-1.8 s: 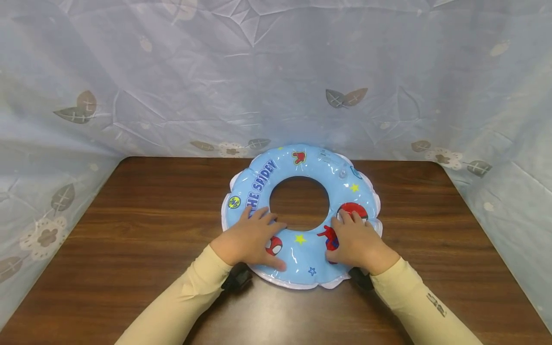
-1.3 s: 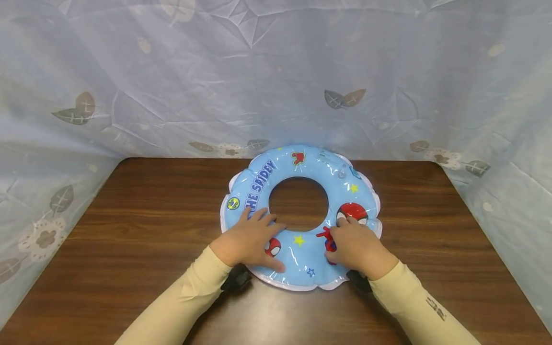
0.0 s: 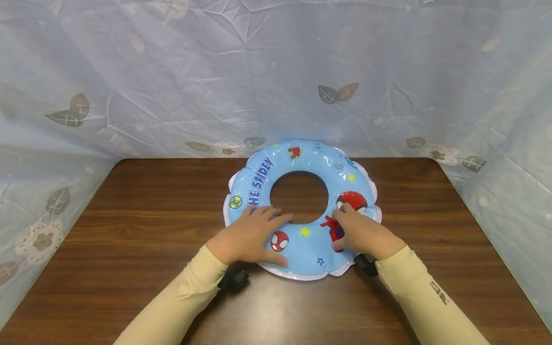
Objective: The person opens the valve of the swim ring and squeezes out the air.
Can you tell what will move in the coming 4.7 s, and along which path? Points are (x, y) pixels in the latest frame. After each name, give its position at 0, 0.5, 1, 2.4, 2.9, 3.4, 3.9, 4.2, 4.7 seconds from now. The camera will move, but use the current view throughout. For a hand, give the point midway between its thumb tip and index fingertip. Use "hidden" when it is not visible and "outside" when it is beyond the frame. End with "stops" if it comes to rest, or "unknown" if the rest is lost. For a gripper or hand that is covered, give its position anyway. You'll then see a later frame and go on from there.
left hand: (289, 239) (289, 243) (289, 248) (295, 262) (295, 262) (293, 268) (293, 266) (293, 266) (288, 242)
right hand: (330, 235) (331, 235) (311, 242) (307, 251) (309, 248) (310, 247) (325, 243) (321, 250) (316, 250)

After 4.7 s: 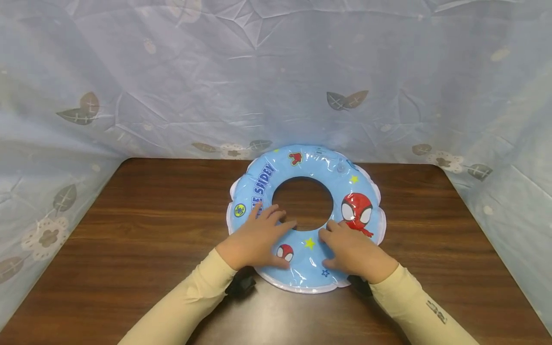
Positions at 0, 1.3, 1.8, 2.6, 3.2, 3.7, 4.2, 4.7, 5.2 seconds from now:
left hand: (293, 245) (285, 242) (281, 244) (292, 247) (293, 248) (287, 254) stops
right hand: (321, 254) (308, 261) (310, 259) (321, 259) (319, 255) (327, 254) (325, 254) (319, 257) (310, 262)

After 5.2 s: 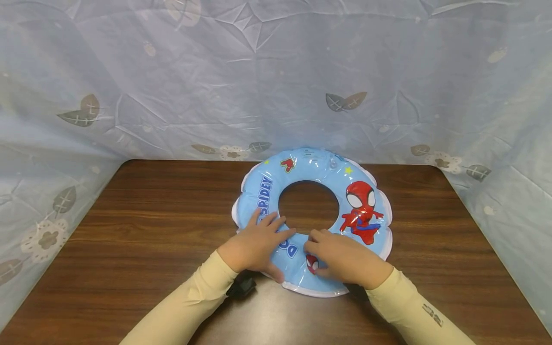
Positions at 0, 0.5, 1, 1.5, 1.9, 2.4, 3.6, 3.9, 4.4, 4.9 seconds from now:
left hand: (289, 253) (291, 255) (293, 251) (295, 249) (293, 250) (292, 251) (293, 254) (292, 240) stops
right hand: (310, 264) (304, 268) (310, 270) (309, 271) (312, 268) (326, 254) (323, 260) stops

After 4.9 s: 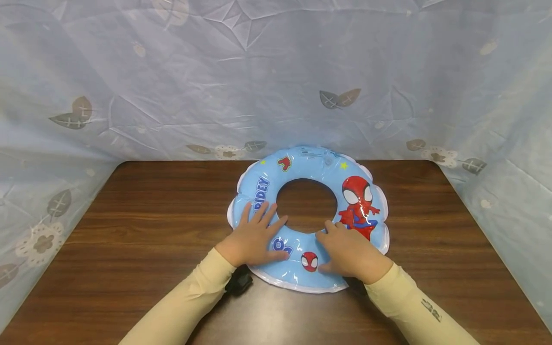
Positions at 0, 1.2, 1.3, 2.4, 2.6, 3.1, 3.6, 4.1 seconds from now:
right hand: (318, 255) (300, 265) (300, 265) (325, 254) stops

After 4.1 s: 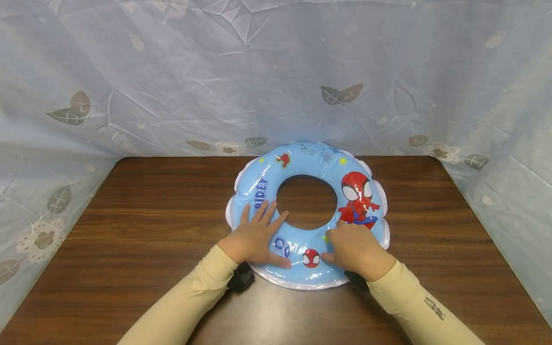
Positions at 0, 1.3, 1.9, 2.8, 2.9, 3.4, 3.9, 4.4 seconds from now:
left hand: (288, 236) (288, 235) (287, 225) (286, 234) stops

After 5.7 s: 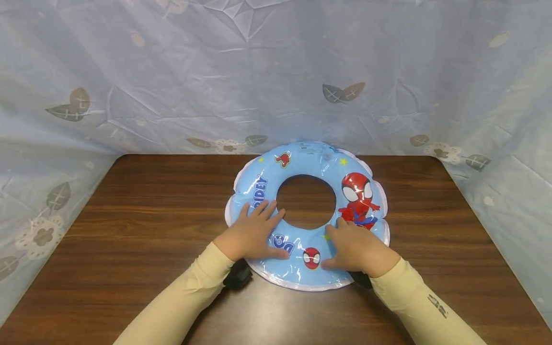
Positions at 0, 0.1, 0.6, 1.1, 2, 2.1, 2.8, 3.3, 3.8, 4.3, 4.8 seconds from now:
right hand: (325, 249) (325, 247) (325, 245) (323, 242) (325, 255) (325, 255) (320, 249) (310, 259) (312, 263) (313, 264) (310, 255)

